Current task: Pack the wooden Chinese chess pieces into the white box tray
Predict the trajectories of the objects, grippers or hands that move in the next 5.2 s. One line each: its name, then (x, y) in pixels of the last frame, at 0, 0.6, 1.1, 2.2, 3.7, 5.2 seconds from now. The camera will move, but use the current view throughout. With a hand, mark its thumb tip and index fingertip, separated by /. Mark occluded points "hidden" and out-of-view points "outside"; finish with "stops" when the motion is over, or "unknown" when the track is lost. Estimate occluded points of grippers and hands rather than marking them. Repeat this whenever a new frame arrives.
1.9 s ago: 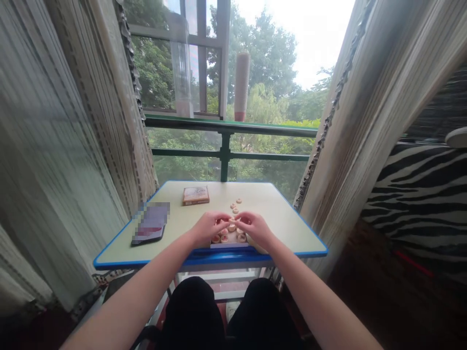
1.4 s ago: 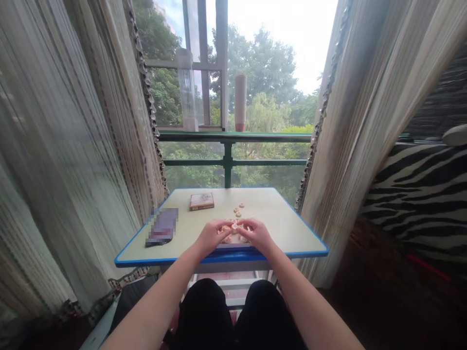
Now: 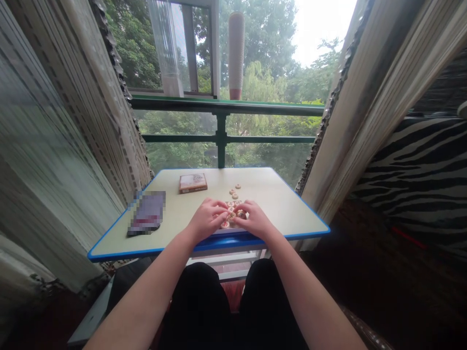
right hand: (233, 218)/(234, 215) (231, 220)/(232, 217) (232, 220)/(232, 216) (230, 221)/(232, 220) (235, 220)/(229, 221) (244, 223)/(242, 222)

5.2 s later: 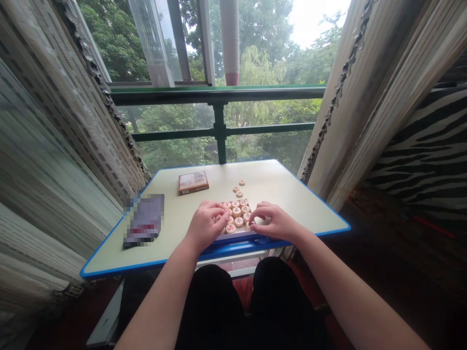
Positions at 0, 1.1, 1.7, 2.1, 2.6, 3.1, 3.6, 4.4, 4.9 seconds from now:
round wooden chess piece: (239, 194) (239, 194) (240, 193) (240, 193) (239, 185) (240, 183) (240, 185) (241, 222) (240, 226)
left hand: (229, 212)/(230, 218) (240, 183)/(239, 186) (239, 191)/(238, 188) (237, 194)/(239, 189) (239, 189)/(240, 185) (240, 185)/(241, 183) (241, 189)/(240, 185) (233, 225)/(238, 220) (237, 232)/(243, 225)
right hand: (252, 225)/(250, 224) (247, 187)/(242, 184) (244, 191)/(241, 190) (242, 194)/(240, 192) (240, 187)/(241, 184) (240, 183)/(242, 183) (242, 184)/(242, 183) (246, 228)/(245, 223) (247, 232)/(244, 228)

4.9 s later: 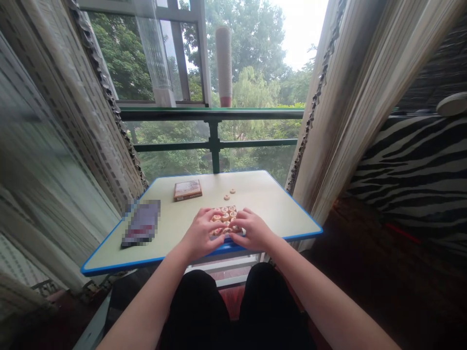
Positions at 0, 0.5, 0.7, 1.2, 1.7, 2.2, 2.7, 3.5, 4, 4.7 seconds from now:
left hand: (223, 235)/(229, 229) (226, 236)/(228, 231) (226, 236)/(225, 233) (226, 238)/(229, 230) (225, 233)/(226, 226) (219, 229)/(222, 224) (213, 204)/(217, 201) (225, 199)/(226, 197) (226, 195)/(227, 193) (226, 193)/(227, 192)
right hand: (232, 234)/(230, 231) (229, 237)/(227, 233) (229, 236)/(230, 233) (230, 238)/(227, 231) (231, 236)/(231, 231) (236, 229)/(234, 227) (236, 202)/(232, 202) (227, 198)/(227, 197) (227, 194)/(226, 192) (226, 192)/(227, 193)

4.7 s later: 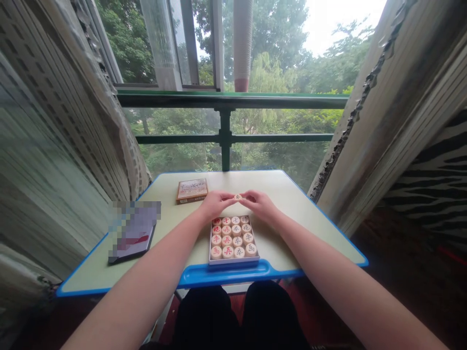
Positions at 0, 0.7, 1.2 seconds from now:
right hand: (240, 198)/(240, 198) (241, 198)/(242, 197) (243, 207)/(244, 204)

